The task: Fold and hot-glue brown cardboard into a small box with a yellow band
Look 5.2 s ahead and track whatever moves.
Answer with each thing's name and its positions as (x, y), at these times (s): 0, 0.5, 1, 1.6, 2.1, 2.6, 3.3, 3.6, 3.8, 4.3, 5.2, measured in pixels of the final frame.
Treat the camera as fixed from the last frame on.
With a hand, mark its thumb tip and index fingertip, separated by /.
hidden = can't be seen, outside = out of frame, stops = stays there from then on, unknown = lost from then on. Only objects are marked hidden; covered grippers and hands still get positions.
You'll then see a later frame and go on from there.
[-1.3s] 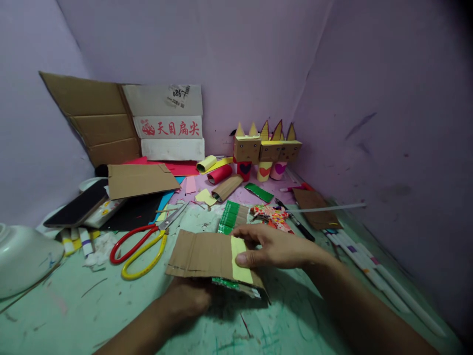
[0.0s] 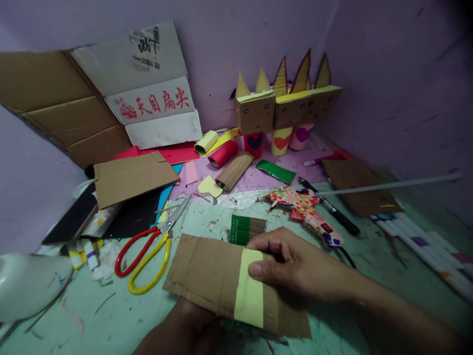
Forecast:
brown cardboard box with yellow band: (236, 285) (237, 285) (237, 283) (239, 276) (240, 276) (241, 276) (239, 273) (240, 273) (239, 270) (236, 275) (239, 262)
right hand: (246, 276)/(245, 276) (247, 276)/(246, 280) (248, 279)/(251, 280) (245, 276)/(250, 275) (246, 272)/(250, 272) (249, 272)/(254, 274) (249, 269)/(252, 273) (250, 267)/(251, 269) (249, 270)/(248, 272) (248, 273)/(247, 276) (243, 258)/(245, 256)

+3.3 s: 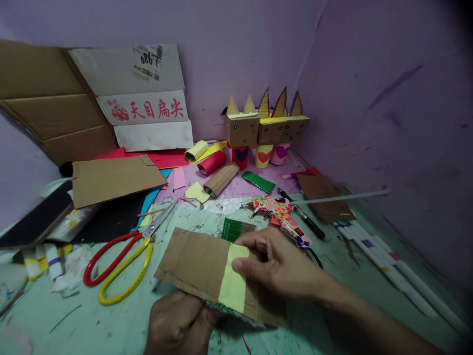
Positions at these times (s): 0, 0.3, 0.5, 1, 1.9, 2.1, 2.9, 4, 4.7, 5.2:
brown cardboard box with yellow band: (222, 273) (223, 273) (222, 271) (219, 275) (223, 260) (222, 262) (215, 246) (219, 259) (227, 264) (225, 263)
left hand: (208, 293)/(202, 331) (223, 307)/(217, 314) (224, 305)/(222, 304) (235, 314)/(237, 303) (209, 274)/(217, 275) (207, 275)/(216, 276) (212, 291)/(195, 258) (190, 305)/(204, 276) (186, 311)/(198, 267) (207, 303)/(196, 249)
right hand: (232, 268)/(234, 271) (233, 266)/(233, 267) (231, 268)/(230, 270) (231, 271)/(230, 274) (227, 254)/(229, 254) (226, 259)/(226, 259) (213, 237)/(221, 222) (257, 283)/(249, 280) (248, 291)/(259, 230) (245, 279)/(239, 241)

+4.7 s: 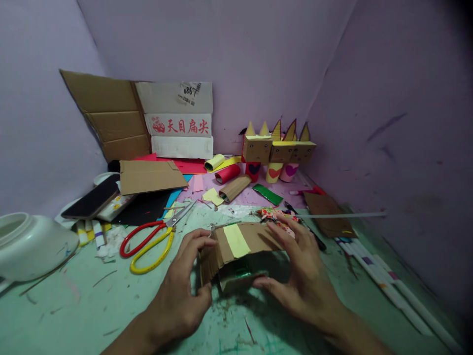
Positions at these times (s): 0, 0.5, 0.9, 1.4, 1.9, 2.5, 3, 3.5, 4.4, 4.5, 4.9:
left hand: (201, 284)/(215, 248) (218, 281)/(215, 235) (226, 280)/(228, 244) (222, 276)/(225, 243) (222, 276)/(223, 249) (227, 278)/(215, 226) (228, 281)/(218, 229) (229, 284)/(217, 226) (233, 287)/(214, 229) (228, 283)/(215, 233) (221, 263)/(221, 236)
right hand: (253, 275)/(266, 226) (251, 268)/(248, 237) (248, 274)/(241, 240) (247, 278)/(241, 241) (250, 274)/(245, 244) (241, 276)/(249, 244) (239, 302)/(247, 219) (242, 292)/(247, 217) (252, 281)/(249, 221) (248, 281)/(247, 222) (234, 271)/(238, 225)

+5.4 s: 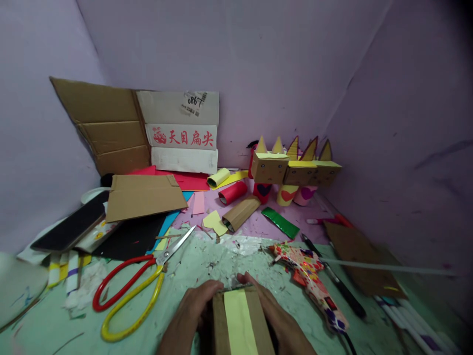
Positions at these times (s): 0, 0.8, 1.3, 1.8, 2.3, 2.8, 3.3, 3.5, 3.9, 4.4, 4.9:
brown cardboard box with yellow band: (240, 321) (240, 328) stops
left hand: (210, 304)/(227, 287) (213, 332)/(222, 288) (210, 303)/(221, 282) outside/(218, 278) outside/(214, 280) outside/(214, 277) outside/(210, 277) outside/(216, 280) outside/(220, 284) outside/(222, 286) outside/(223, 289)
right hand: (233, 338)/(236, 274) outside/(237, 287) outside/(257, 283) outside/(260, 301) outside/(258, 305) outside/(256, 291) outside/(242, 281) outside/(242, 284) outside/(242, 285) outside/(240, 276) outside/(242, 284)

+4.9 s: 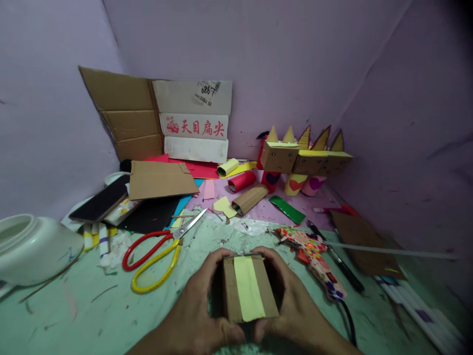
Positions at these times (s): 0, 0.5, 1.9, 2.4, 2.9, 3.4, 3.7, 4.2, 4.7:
left hand: (249, 338)/(234, 257) (245, 332)/(231, 253) (245, 337)/(232, 254) (246, 337)/(233, 254) (247, 338)/(233, 255) (245, 337)/(233, 254) (241, 345)/(235, 258) (242, 259)/(236, 260) (237, 327)/(233, 245)
right hand: (248, 345)/(250, 254) (246, 337)/(251, 253) (248, 340)/(251, 253) (250, 342)/(251, 243) (257, 352)/(253, 236) (249, 335)/(249, 257) (247, 334)/(249, 258) (246, 329)/(249, 255) (248, 330)/(250, 256)

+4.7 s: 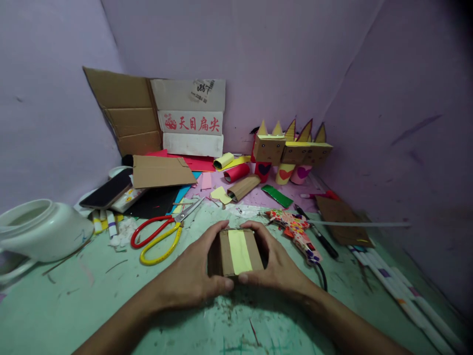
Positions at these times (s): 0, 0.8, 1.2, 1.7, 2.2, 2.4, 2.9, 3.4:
brown cardboard box with yellow band: (239, 252) (239, 253) (239, 253) (239, 252) (242, 252) (239, 250) (239, 250) (232, 242)
left hand: (230, 279)/(228, 222) (237, 280)/(230, 228) (236, 284)/(231, 230) (237, 283)/(228, 227) (238, 269)/(222, 217) (231, 256)/(220, 219) (228, 251)/(220, 218) (217, 238)/(212, 216)
right hand: (239, 282)/(242, 230) (238, 281)/(242, 232) (238, 281)/(241, 232) (237, 278)/(242, 222) (253, 248)/(245, 214) (256, 252)/(245, 216) (259, 257)/(244, 220) (299, 233)/(311, 245)

